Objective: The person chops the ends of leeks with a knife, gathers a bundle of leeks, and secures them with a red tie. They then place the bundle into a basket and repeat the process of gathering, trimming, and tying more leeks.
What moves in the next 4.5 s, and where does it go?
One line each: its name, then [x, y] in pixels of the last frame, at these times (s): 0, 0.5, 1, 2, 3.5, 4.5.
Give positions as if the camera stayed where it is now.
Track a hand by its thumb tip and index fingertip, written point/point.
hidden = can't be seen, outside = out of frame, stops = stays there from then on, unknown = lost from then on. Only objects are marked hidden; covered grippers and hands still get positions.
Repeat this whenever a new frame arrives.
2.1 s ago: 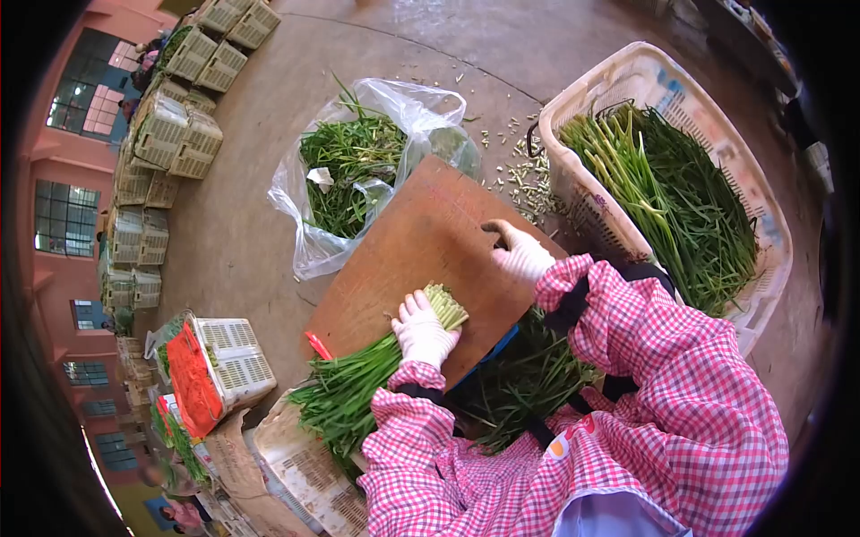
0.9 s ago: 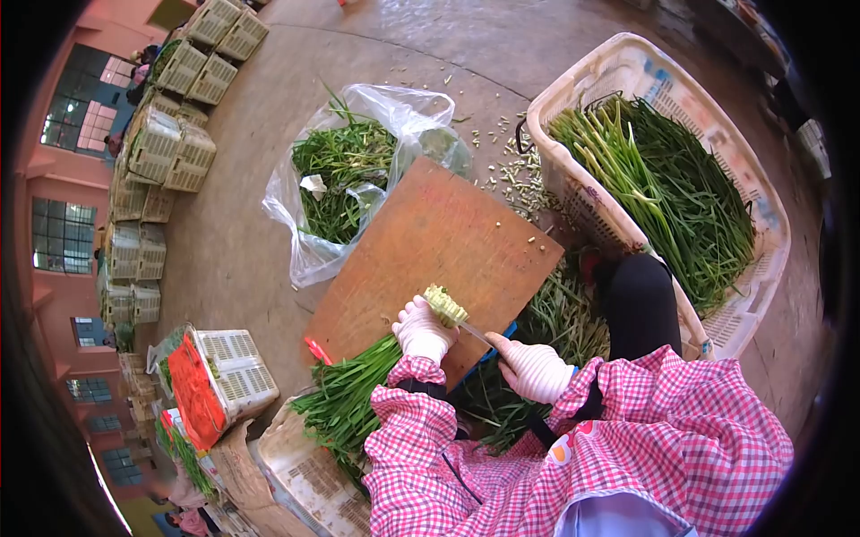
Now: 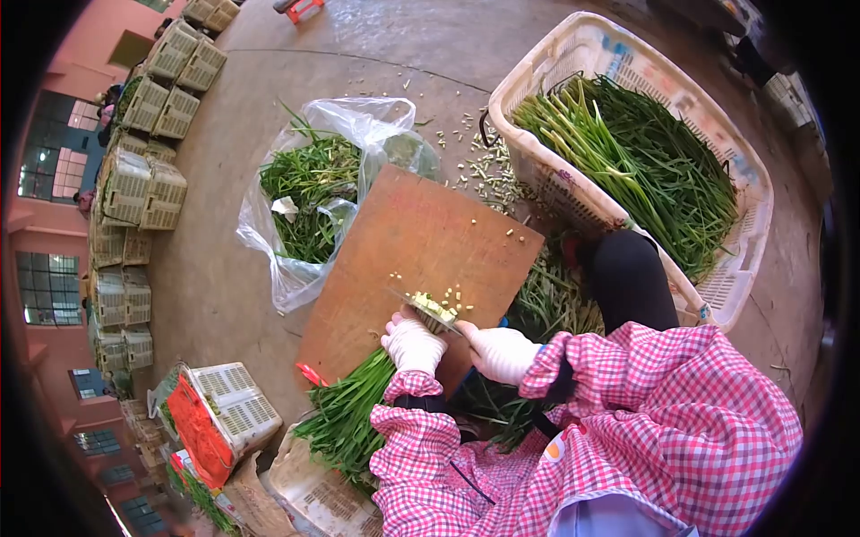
leek bundle with red band: [365, 391] [364, 393] [361, 398] [368, 411] [433, 521] [439, 481]
cleaver with dark handle: [437, 317] [440, 318] [426, 297] [454, 224] stops
left hand: [445, 338]/[407, 313] [444, 337]/[404, 311] [443, 334]/[403, 310] [409, 403]/[413, 379] [461, 518]/[461, 496] [468, 513]/[463, 483]
right hand: [473, 348]/[463, 329] [478, 346]/[469, 331] [457, 319]/[451, 306] [421, 365]/[387, 331] [541, 529]/[532, 529] [470, 483]/[470, 477]

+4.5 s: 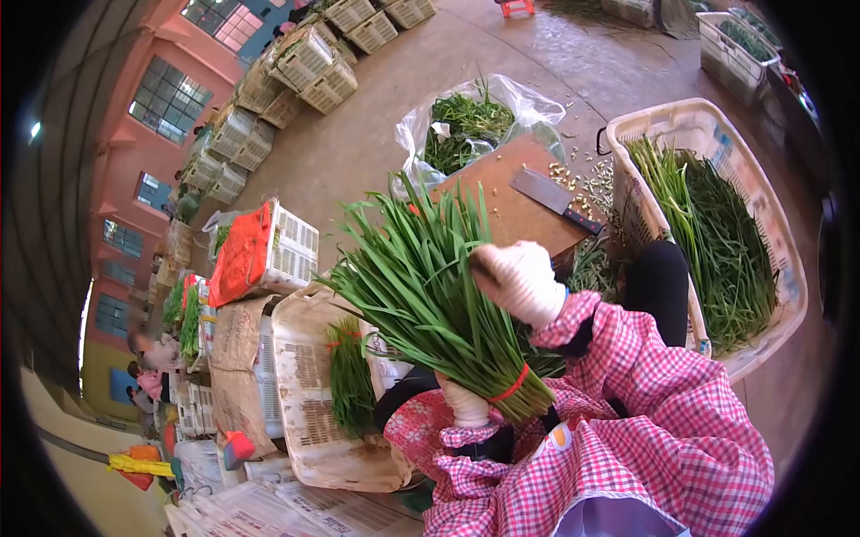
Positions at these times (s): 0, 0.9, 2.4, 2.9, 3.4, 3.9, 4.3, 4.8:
leek bundle with red band: [441, 309] [347, 317] [388, 377] [391, 371] [387, 377] [402, 370] [429, 376] [466, 371]
left hand: [438, 357]/[453, 332] [307, 363]/[328, 339] [341, 423]/[361, 410] [349, 419]/[366, 401] [344, 424]/[350, 410] [361, 420]/[356, 403] [397, 435]/[383, 426] [465, 452]/[420, 422]
right hand: [477, 272]/[482, 263] [629, 229]/[615, 218] [562, 355]/[551, 355] [495, 316]/[486, 298] [579, 305]/[559, 301] [495, 326]/[492, 317] [613, 301]/[597, 299] [626, 265]/[613, 251]

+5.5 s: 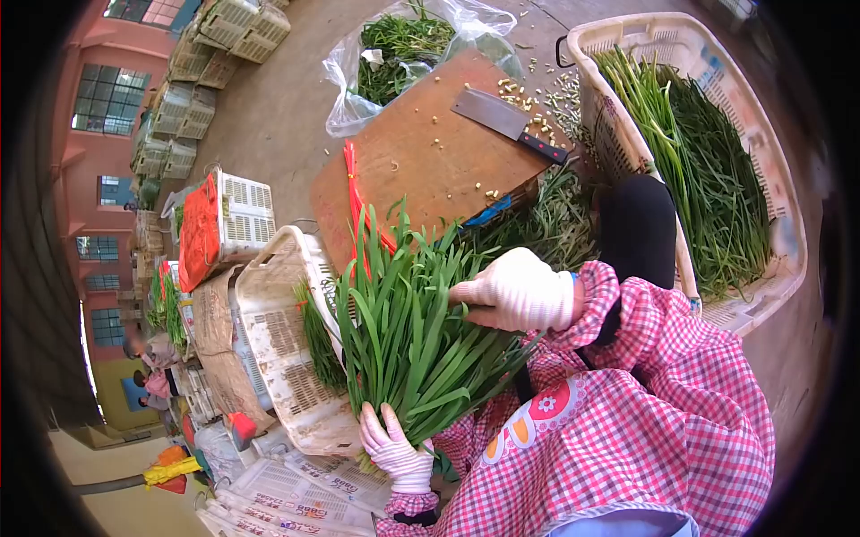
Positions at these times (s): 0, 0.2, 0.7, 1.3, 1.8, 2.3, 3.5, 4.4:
leek bundle with red band: [414, 342] [414, 343] [417, 341] [416, 345] [415, 420] [380, 433] [237, 393] [294, 378]
left hand: [432, 425]/[384, 406] [429, 423]/[383, 404] [433, 430]/[374, 405] [428, 427]/[387, 403] [435, 423]/[419, 393] [372, 477]/[357, 471] [348, 418]/[335, 416] [358, 425]/[344, 418]
right hand: [472, 316]/[457, 302] [460, 323]/[451, 304] [548, 231]/[526, 220] [531, 335]/[526, 327] [356, 469]/[295, 431] [446, 430]/[408, 369] [243, 366]/[228, 377] [333, 385]/[312, 386]

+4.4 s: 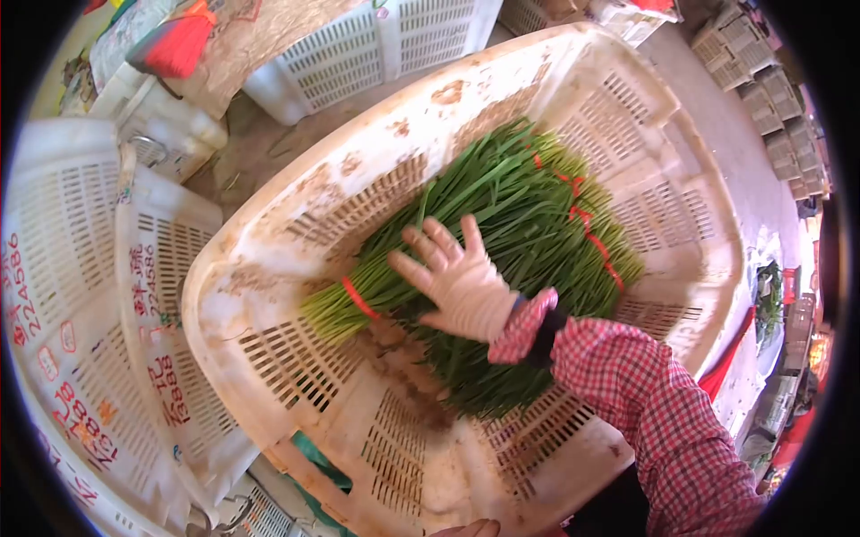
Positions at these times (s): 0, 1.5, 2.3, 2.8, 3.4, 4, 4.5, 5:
leek bundle with red band: [437, 222] [727, 432] stops
cleaver with dark handle: hidden [724, 449] [732, 422] [705, 466] [733, 433] stops
bunch of red ties: [726, 356] [726, 356] [720, 338] [717, 374] [722, 381] [729, 386] [729, 392] [723, 391]
left hand: outside/[496, 523] [750, 431]/[747, 411] [695, 389]/[706, 366] [709, 408]/[710, 399] [727, 402]/[722, 400] [723, 420]/[724, 411] [723, 426]/[724, 420] [719, 422]/[720, 420]
right hand: [425, 316]/[398, 253] [703, 486]/[718, 469] [731, 448]/[728, 437] [699, 500]/[701, 486] [725, 460]/[735, 452] [690, 469]/[682, 465] [696, 470]/[688, 466] [693, 476]/[688, 467]

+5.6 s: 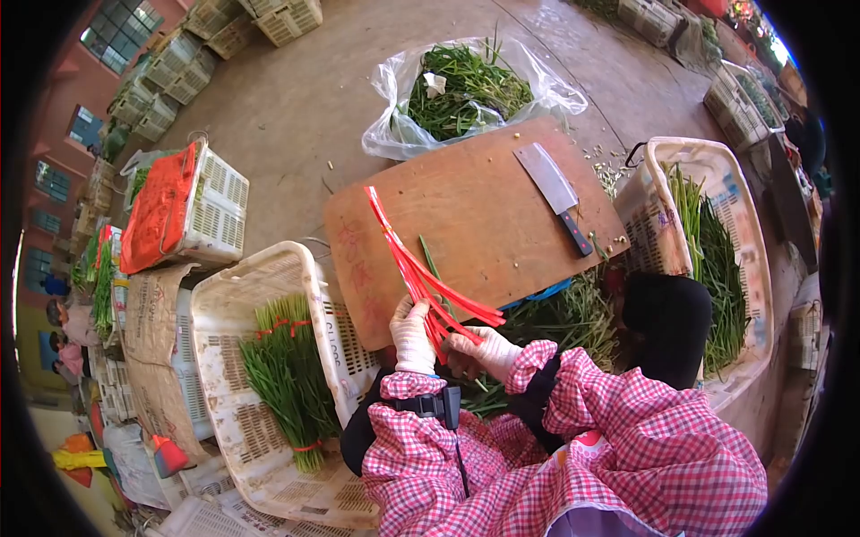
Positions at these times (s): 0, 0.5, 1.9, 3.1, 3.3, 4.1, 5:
bunch of red ties: [408, 273] [371, 251] stops
single red tie: [454, 326] [506, 343] [586, 260] [534, 214] stops
loose bunch of leeks: hidden hidden [666, 243] [666, 243] [666, 243] [654, 227] [687, 260]
left hand: [423, 299]/[425, 293] [376, 298]/[367, 288] [606, 261]/[585, 311] [544, 265]/[547, 279] [562, 268]/[561, 279] [633, 234]/[628, 243] [727, 276]/[708, 247]
right hand: [448, 340]/[445, 347] [584, 390]/[583, 401] [678, 271]/[650, 235] [704, 210]/[710, 216] [691, 200]/[702, 210] [675, 244]/[687, 205] [739, 276]/[721, 250]

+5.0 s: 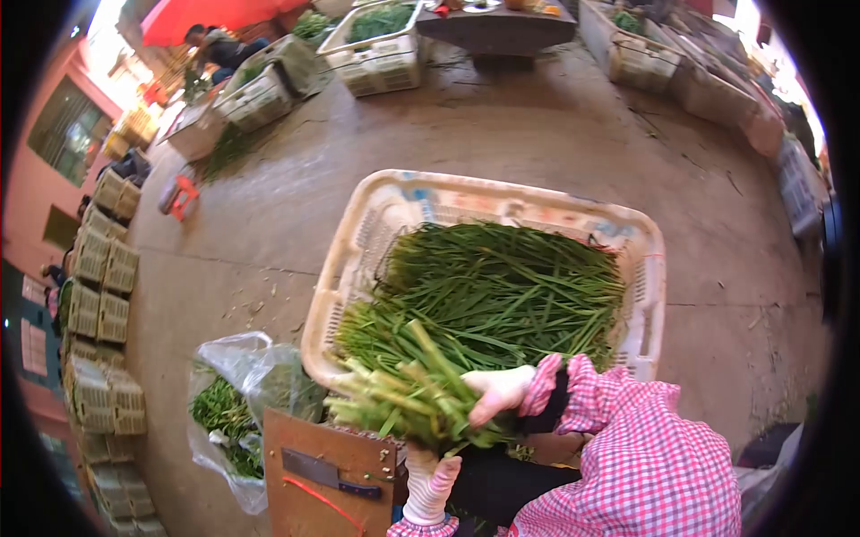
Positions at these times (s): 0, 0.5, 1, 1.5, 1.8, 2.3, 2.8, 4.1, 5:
loose bunch of leeks: [437, 407] [458, 381] [449, 448] [459, 519] outside outside outside outside outside
left hand: [453, 452]/[420, 415] [354, 483]/[350, 425] [382, 519]/[368, 471] outside/[386, 518] outside unknown
right hand: [469, 428]/[430, 409] [493, 391]/[436, 374] [456, 441]/[437, 448] [477, 528]/outside [561, 427]/[553, 411] outside outside outside outside

